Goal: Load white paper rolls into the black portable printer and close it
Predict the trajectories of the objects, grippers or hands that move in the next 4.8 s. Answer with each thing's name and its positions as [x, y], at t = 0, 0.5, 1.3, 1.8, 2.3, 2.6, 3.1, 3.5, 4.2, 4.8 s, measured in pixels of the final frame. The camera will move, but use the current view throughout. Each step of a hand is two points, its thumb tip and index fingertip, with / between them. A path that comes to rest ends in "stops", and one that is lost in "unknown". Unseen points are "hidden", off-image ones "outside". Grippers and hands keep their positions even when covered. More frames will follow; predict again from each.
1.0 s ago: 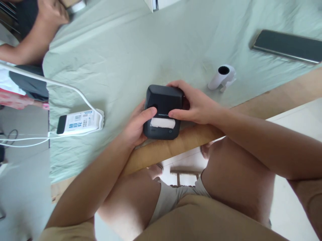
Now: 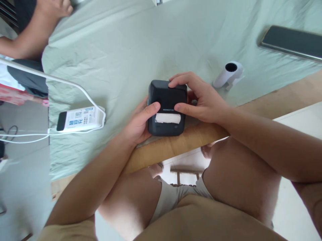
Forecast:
white paper roll with small core: hidden hidden hidden [171, 100] [174, 107] [208, 77] [196, 86] [195, 89] stops
white paper roll with wide black core: [227, 74] [227, 74] [227, 74] [227, 74] [227, 74] [227, 74] [227, 74] [227, 74] [217, 78] [180, 94]
left hand: [164, 99]/[165, 98] [150, 85]/[169, 89] [148, 88]/[162, 92] [151, 85]/[168, 94] [158, 85]/[168, 100] [151, 88]/[165, 97] [150, 87]/[165, 96] [150, 90]/[165, 96] [152, 88]/[164, 98] [158, 92]/[166, 97]
right hand: [170, 107]/[163, 88] [170, 106]/[164, 89] [171, 103]/[174, 91] [181, 86]/[179, 85] [179, 109]/[169, 98] [197, 87]/[191, 78] [187, 95]/[188, 86] [228, 68]/[230, 40] [206, 88]/[209, 70] [179, 96]/[179, 84]

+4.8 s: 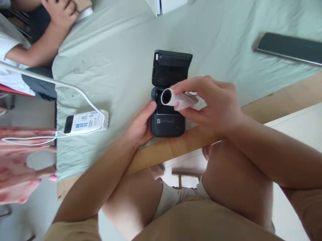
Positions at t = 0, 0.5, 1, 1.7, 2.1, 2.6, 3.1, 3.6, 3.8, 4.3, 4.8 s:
white paper roll with wide black core: [178, 99] [165, 106] [168, 108] hidden hidden hidden hidden hidden hidden [168, 104] [169, 105]
left hand: [158, 97]/[166, 101] [158, 100]/[161, 99] [169, 116]/[160, 93] [163, 105]/[162, 100] [164, 104]/[163, 100] [165, 105]/[162, 100] [153, 94]/[164, 100] [156, 98]/[157, 105] [155, 95]/[157, 105] [152, 94]/[161, 98] [153, 92]/[161, 99]
right hand: [178, 101]/[177, 89] [168, 109]/[169, 116] [190, 85]/[186, 61] [173, 109]/[196, 122] [170, 108]/[194, 126] [171, 108]/[194, 126] [171, 108]/[194, 127] [173, 118]/[198, 124] [173, 116]/[200, 123] [184, 74]/[189, 97] [176, 99]/[173, 99]

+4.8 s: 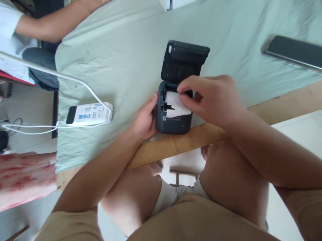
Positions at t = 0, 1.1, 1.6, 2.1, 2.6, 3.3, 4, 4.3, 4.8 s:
white paper roll with small core: [202, 90] [202, 90] [203, 90] [203, 92] [204, 91] [175, 100] [178, 106] hidden hidden
white paper roll with wide black core: [176, 100] [226, 72] [230, 71] stops
left hand: [162, 86]/[169, 94] [159, 90]/[169, 95] [159, 89]/[168, 94] [159, 90]/[168, 94] [165, 90]/[168, 97] [171, 93]/[173, 96] [179, 115]/[171, 91] [180, 113]/[169, 91] [176, 102]/[172, 96]
right hand: [184, 95]/[180, 95] [221, 84]/[222, 63] [196, 97]/[191, 87] [197, 99]/[193, 88] [204, 98]/[195, 84] [187, 97]/[182, 104] [201, 87]/[204, 53] [190, 102]/[186, 83] [181, 108]/[179, 84]

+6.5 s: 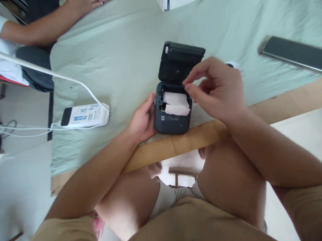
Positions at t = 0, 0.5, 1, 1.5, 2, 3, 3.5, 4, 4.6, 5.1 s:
white paper roll with small core: [176, 101] [178, 105] [207, 81] [198, 91] stops
white paper roll with wide black core: [231, 66] [231, 66] [231, 66] [231, 66] [228, 75] [218, 79] [198, 83] [178, 92] [172, 101] [172, 104]
left hand: [157, 87]/[169, 97] [171, 97]/[172, 101] [165, 90]/[170, 96] [164, 90]/[169, 97] [163, 91]/[170, 97] [163, 91]/[169, 96] [168, 95]/[169, 98] [168, 94]/[170, 97] [169, 98]/[166, 91] [178, 111]/[167, 89]
right hand: [183, 85]/[187, 84] [181, 110]/[169, 94] [189, 86]/[196, 84] [199, 95]/[198, 76] [211, 84]/[213, 66] [209, 90]/[208, 79] [196, 93]/[201, 79] [180, 97]/[178, 95] [171, 113]/[172, 114] [177, 116]/[171, 117]

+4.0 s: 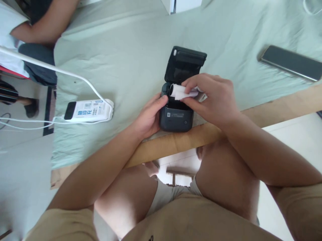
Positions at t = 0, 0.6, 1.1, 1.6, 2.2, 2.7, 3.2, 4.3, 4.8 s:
white paper roll with wide black core: [182, 92] [178, 101] [178, 103] [178, 103] [179, 103] [179, 106] hidden hidden [176, 99]
left hand: [173, 93]/[174, 96] [175, 97]/[171, 91] [183, 109]/[172, 89] [180, 106]/[172, 89] [180, 113]/[171, 86] [180, 112]/[172, 88] [177, 100]/[173, 96] [160, 91]/[168, 95] [158, 89]/[172, 93]
right hand: [184, 97]/[182, 95] [175, 112]/[175, 113] [181, 114]/[175, 116] [180, 109]/[176, 114] [193, 99]/[186, 91] [190, 99]/[186, 94] [184, 103]/[180, 85] [180, 113]/[178, 86] [208, 84]/[207, 84]

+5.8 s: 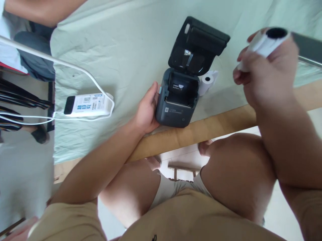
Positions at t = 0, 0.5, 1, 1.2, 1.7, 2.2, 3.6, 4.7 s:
white paper roll with small core: [205, 83] [205, 83] [205, 82] [209, 80] [186, 85] [181, 89] hidden hidden
white paper roll with wide black core: [264, 47] [235, 63] [241, 62] stops
left hand: [159, 79]/[174, 89] [156, 78]/[173, 83] [158, 78]/[175, 84] [159, 77]/[178, 87] [177, 86]/[176, 91] [177, 86]/[175, 92] [178, 96]/[174, 86] [177, 90]/[174, 89]
right hand: [239, 54]/[252, 50] [223, 80]/[230, 58] [197, 93]/[196, 78] [198, 89]/[204, 73] [186, 90]/[185, 85] [185, 87]/[179, 93] [185, 99]/[181, 72] [181, 99]/[179, 74]

